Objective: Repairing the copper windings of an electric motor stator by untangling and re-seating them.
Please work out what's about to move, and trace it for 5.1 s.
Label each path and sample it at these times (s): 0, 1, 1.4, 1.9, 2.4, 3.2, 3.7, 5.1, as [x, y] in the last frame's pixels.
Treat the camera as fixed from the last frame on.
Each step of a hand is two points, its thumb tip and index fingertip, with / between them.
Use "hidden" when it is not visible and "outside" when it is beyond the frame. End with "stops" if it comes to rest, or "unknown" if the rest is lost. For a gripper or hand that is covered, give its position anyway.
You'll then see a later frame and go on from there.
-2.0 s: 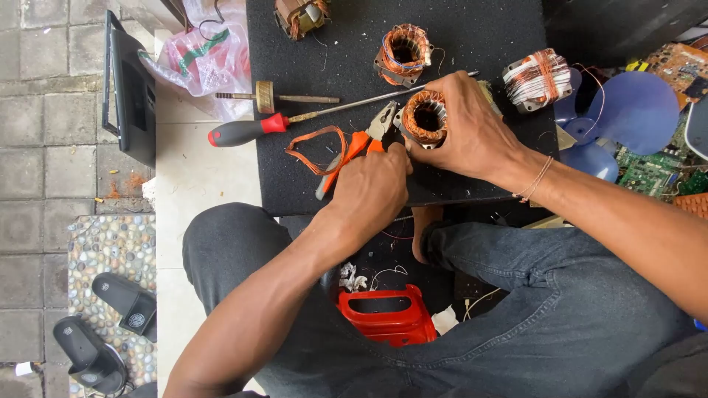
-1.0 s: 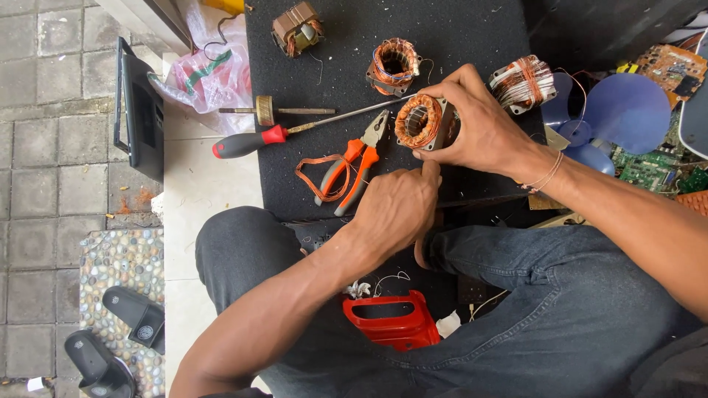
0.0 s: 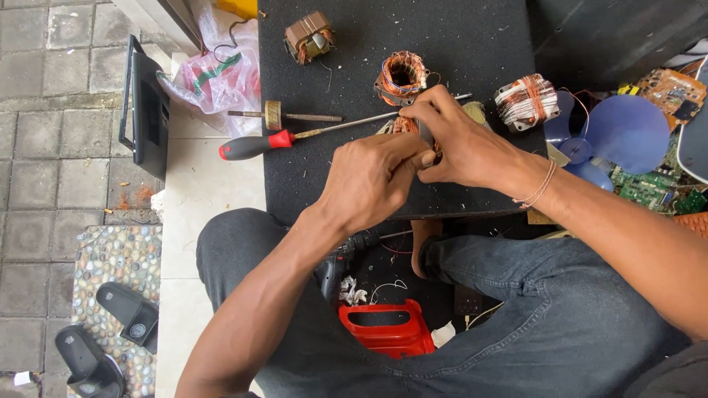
copper-wound motor stator: [418, 135] [411, 152] [415, 145] [418, 149] [442, 130] [532, 158] [442, 114] [508, 99]
loose copper wire coil: hidden hidden hidden hidden hidden [442, 275] [433, 215] [491, 189]
left hand: [422, 154]/[421, 165] [397, 121]/[395, 121] [397, 119]/[390, 121] [403, 118]/[389, 128] [407, 115]/[396, 130] [457, 207]/[444, 221] [429, 159]/[412, 185] [460, 198]/[485, 186]
right hand: [426, 173]/[404, 121] [419, 180]/[397, 127] [398, 173]/[406, 130] [417, 174]/[408, 115] [445, 162]/[430, 79] [550, 182]/[537, 105] [472, 111]/[459, 65] [549, 56]/[521, 63]

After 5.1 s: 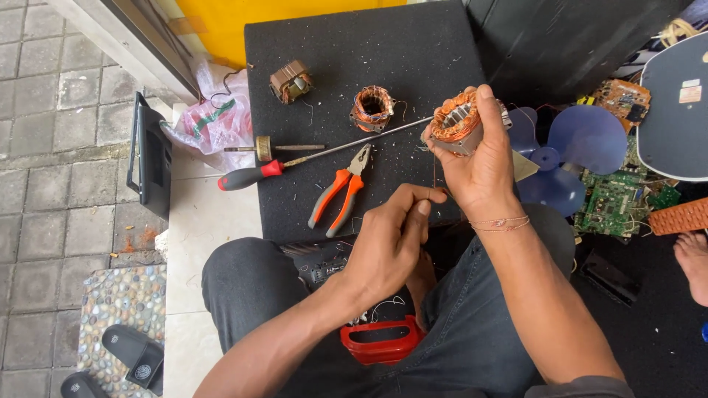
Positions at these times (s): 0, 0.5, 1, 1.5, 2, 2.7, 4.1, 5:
copper-wound motor stator: [459, 123] [468, 121] [429, 139] [379, 181] [399, 189] [474, 167] [460, 182] [532, 145]
loose copper wire coil: [439, 196] [450, 243] [430, 268] [401, 133] [374, 112] [433, 121] [360, 69] [371, 80]
left hand: [421, 207]/[442, 196] [476, 297]/[495, 296] [482, 323]/[508, 306] [400, 61]/[410, 30] [363, 54]/[378, 49] [424, 98]/[430, 104] [331, 28]/[334, 35] [357, 73]/[353, 53]
right hand: [483, 87]/[467, 93] [495, 92]/[488, 93] [408, 136]/[413, 111] [406, 142]/[358, 124] [394, 175]/[369, 168] [498, 140]/[446, 114] [477, 162]/[448, 154] [569, 118]/[529, 109]

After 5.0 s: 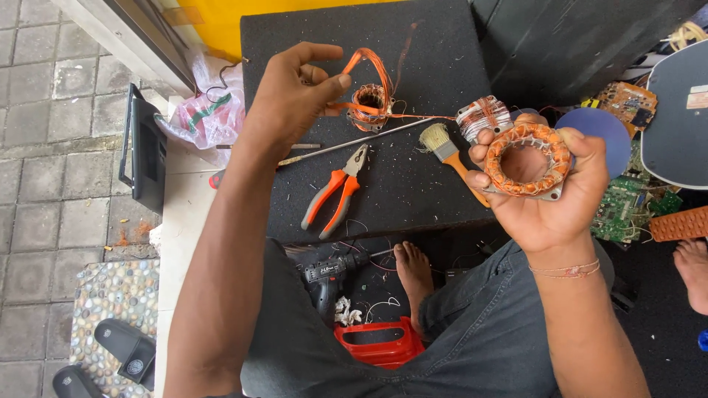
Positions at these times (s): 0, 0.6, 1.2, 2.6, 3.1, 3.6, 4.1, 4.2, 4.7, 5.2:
copper-wound motor stator: [527, 161] [497, 189] [503, 189] [533, 149] [535, 143] [443, 157] [393, 221] [392, 226] [390, 236] [446, 196]
loose copper wire coil: [363, 85] [419, 132] [413, 189] [480, 257] [455, 212] [424, 156] [382, 80] [366, 84] [314, 78] [325, 65]
left hand: [349, 79]/[345, 57] [450, 132]/[461, 113] [455, 140]/[447, 162] [475, 232]/[469, 237] [486, 255]/[482, 255] [478, 210]/[513, 206] [363, 59]/[388, 77] [340, 57]/[340, 86] [294, 53]/[288, 82] [298, 37]/[313, 50]
right hand: [566, 135]/[524, 123] [529, 172]/[476, 150] [535, 173]/[483, 150] [572, 124]/[554, 130] [563, 124]/[567, 120] [444, 142]/[442, 149] [420, 178]/[371, 203] [426, 175]/[372, 206] [384, 221]/[371, 218] [464, 162]/[428, 166]

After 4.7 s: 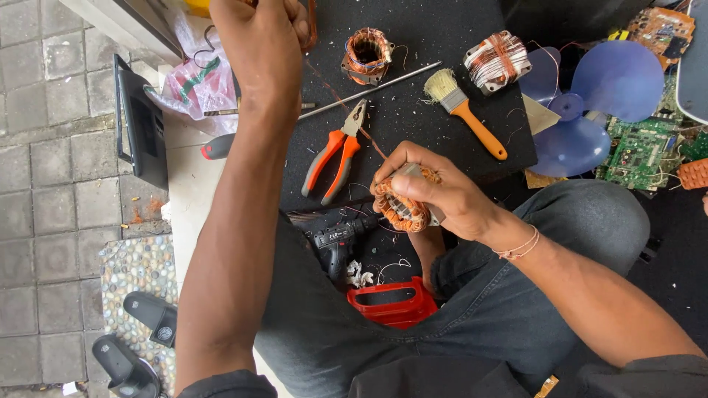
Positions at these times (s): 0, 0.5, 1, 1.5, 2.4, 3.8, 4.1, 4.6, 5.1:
copper-wound motor stator: [404, 199] [466, 152] [604, 92] [635, 86] [488, 115] [371, 160] [370, 168] [394, 152] [436, 127]
loose copper wire coil: [310, 24] [321, 8] [386, 36] [468, 96] [630, 255] [393, 5] [404, 11] [353, 11] [366, 16]
left hand: outside/[281, 31] outside outside [476, 92]/[497, 48] [615, 275]/[666, 218] outside outside outside outside
right hand: [396, 184]/[382, 181] [486, 111]/[444, 118] [667, 57]/[590, 51] [703, 57]/[627, 45] [515, 81]/[506, 87] [389, 112]/[369, 134] [370, 141]/[369, 141] [409, 115]/[378, 125] [464, 87]/[418, 94]

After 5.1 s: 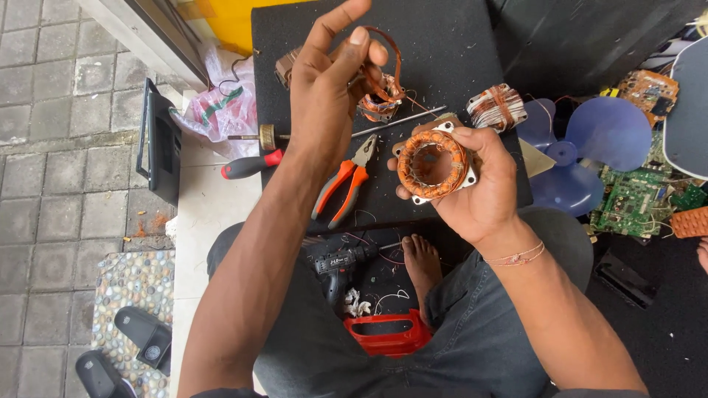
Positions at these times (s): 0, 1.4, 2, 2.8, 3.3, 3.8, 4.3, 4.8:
copper-wound motor stator: [434, 164] [541, 123] [544, 125] [557, 118] [563, 119] [536, 119] [497, 133] [434, 172]
loose copper wire coil: [377, 69] [457, 127] [476, 142] [460, 163] [451, 175] [477, 211] [520, 215] [446, 130]
left hand: [363, 33]/[366, 7] [447, 152]/[413, 159] [489, 174]/[449, 186] [486, 198]/[467, 219] [461, 208]/[474, 209] [498, 236]/[486, 230] [521, 223]/[500, 225] [445, 102]/[457, 130]
right hand: [459, 131]/[418, 134] [584, 99]/[542, 97] [579, 95]/[534, 95] [598, 88]/[571, 93] [611, 95]/[589, 101] [578, 103]/[571, 97] [517, 114]/[506, 106] [475, 131]/[430, 122]

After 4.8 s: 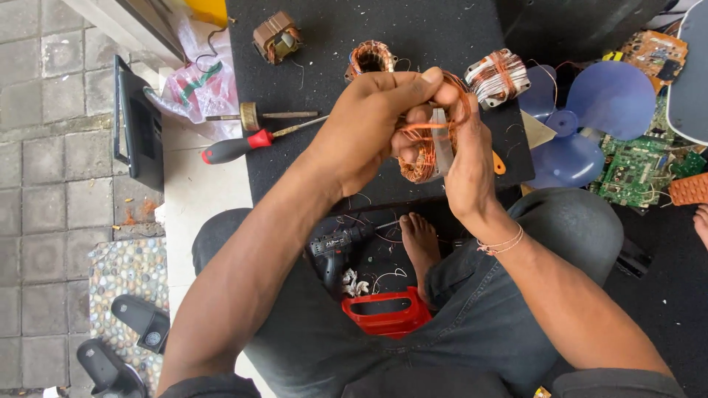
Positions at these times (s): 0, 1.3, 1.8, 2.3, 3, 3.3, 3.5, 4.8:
copper-wound motor stator: [428, 151] [461, 160] [493, 144] [572, 112] [566, 102] [593, 89] [610, 93] [415, 172]
loose copper wire coil: [440, 105] [395, 133] [432, 99] [415, 132] [480, 158] [511, 170] [515, 195] [411, 111]
left hand: [439, 72]/[453, 105] [398, 123]/[381, 128] [426, 72]/[421, 96] [436, 88]/[407, 125] [500, 191]/[475, 199] [525, 220]/[524, 221] [542, 239]/[530, 245] [417, 74]/[400, 95]
right hand: [473, 105]/[423, 96] [488, 125]/[457, 126] [527, 105]/[479, 109] [619, 83]/[573, 89] [620, 87]/[611, 74] [658, 76]/[651, 87] [677, 78]/[667, 84] [430, 137]/[407, 137]

